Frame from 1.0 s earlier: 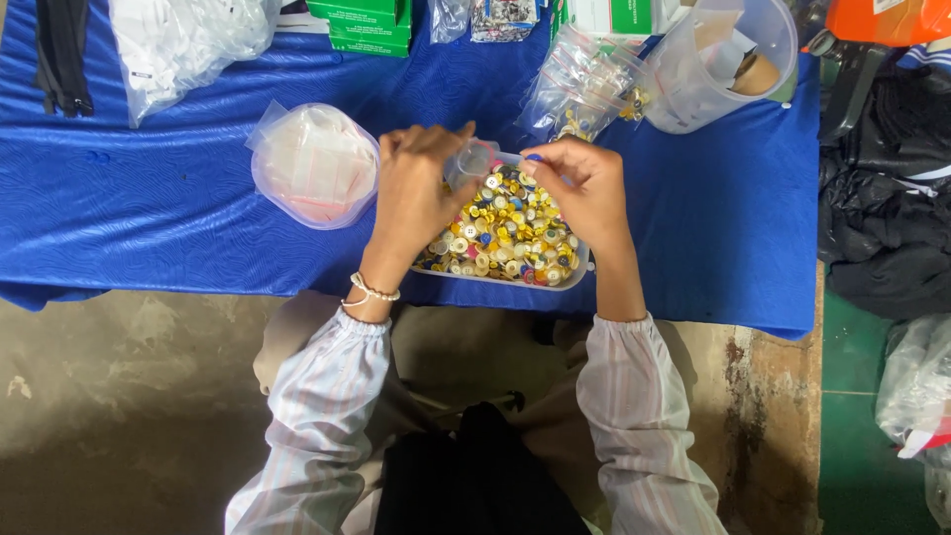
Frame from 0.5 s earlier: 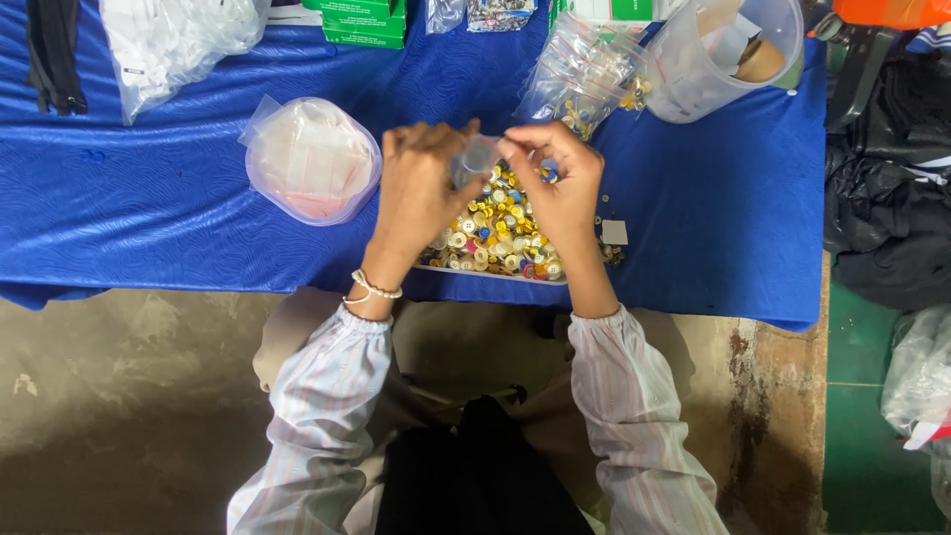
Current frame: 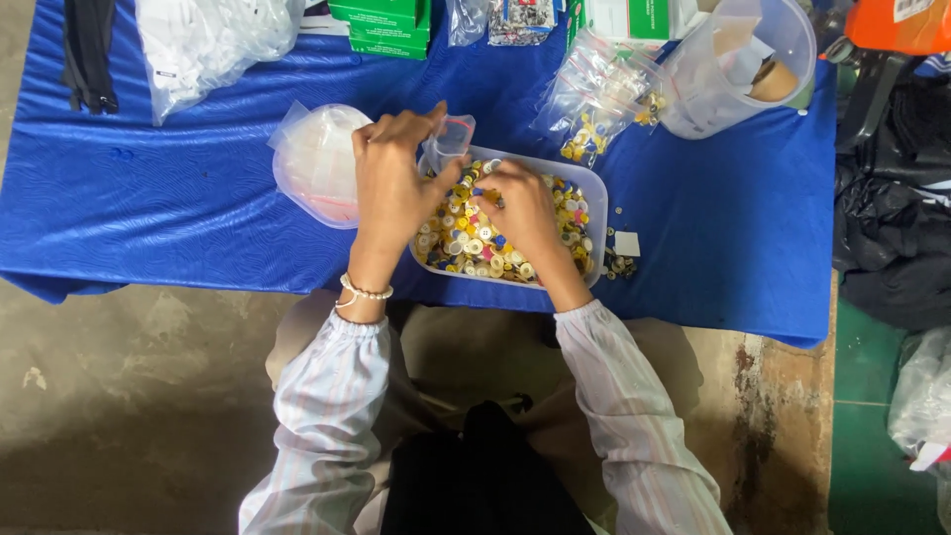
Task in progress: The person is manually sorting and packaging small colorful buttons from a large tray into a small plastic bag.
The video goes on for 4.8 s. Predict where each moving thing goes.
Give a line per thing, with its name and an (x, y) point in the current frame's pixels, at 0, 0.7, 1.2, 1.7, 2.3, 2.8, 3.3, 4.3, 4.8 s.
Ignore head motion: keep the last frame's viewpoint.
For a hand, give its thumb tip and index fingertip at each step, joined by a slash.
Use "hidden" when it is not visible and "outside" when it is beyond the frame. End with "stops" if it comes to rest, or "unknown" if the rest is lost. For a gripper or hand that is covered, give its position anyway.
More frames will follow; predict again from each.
small clear plastic bag: (449, 141) (468, 152) (483, 168) (453, 140) (443, 134) (445, 133) (449, 138) (510, 164) (493, 157)
left hand: (459, 165)/(445, 114) (473, 179)/(467, 126) (478, 194)/(481, 144) (459, 165)/(449, 111) (454, 161)/(440, 104) (451, 161)/(441, 101) (456, 164)/(445, 108) (516, 180)/(514, 148) (498, 176)/(497, 132)
right hand: (479, 202)/(477, 188) (502, 234)/(499, 231) (526, 180)/(526, 171) (481, 167)/(477, 164) (469, 174)/(470, 177) (450, 187)/(445, 189) (485, 189)/(483, 191) (578, 175)/(581, 167) (550, 227)/(551, 205)

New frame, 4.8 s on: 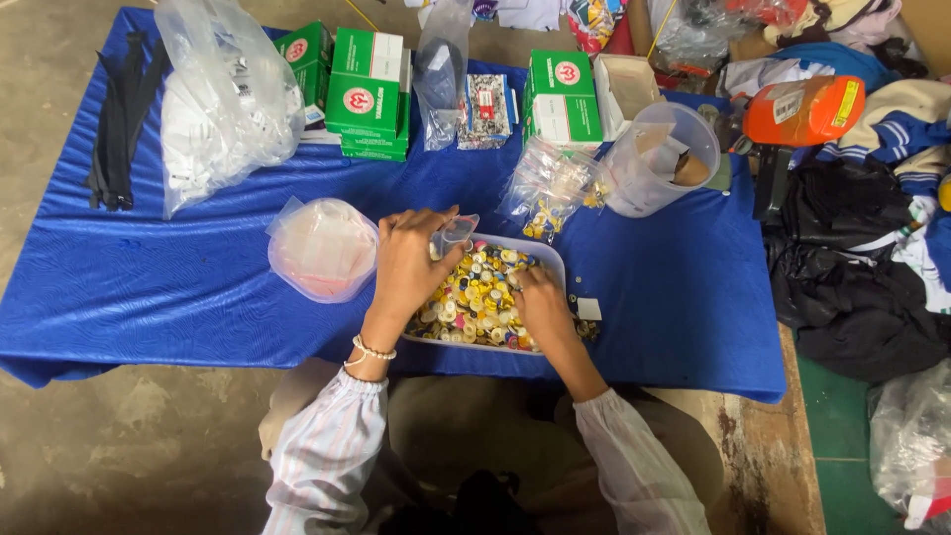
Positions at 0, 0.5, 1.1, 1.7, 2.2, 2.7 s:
right hand: (515, 293)/(514, 274) (525, 269)/(521, 251) (475, 281)/(464, 279) (468, 287)/(469, 284) (501, 258)/(498, 257) (510, 265)/(500, 259)

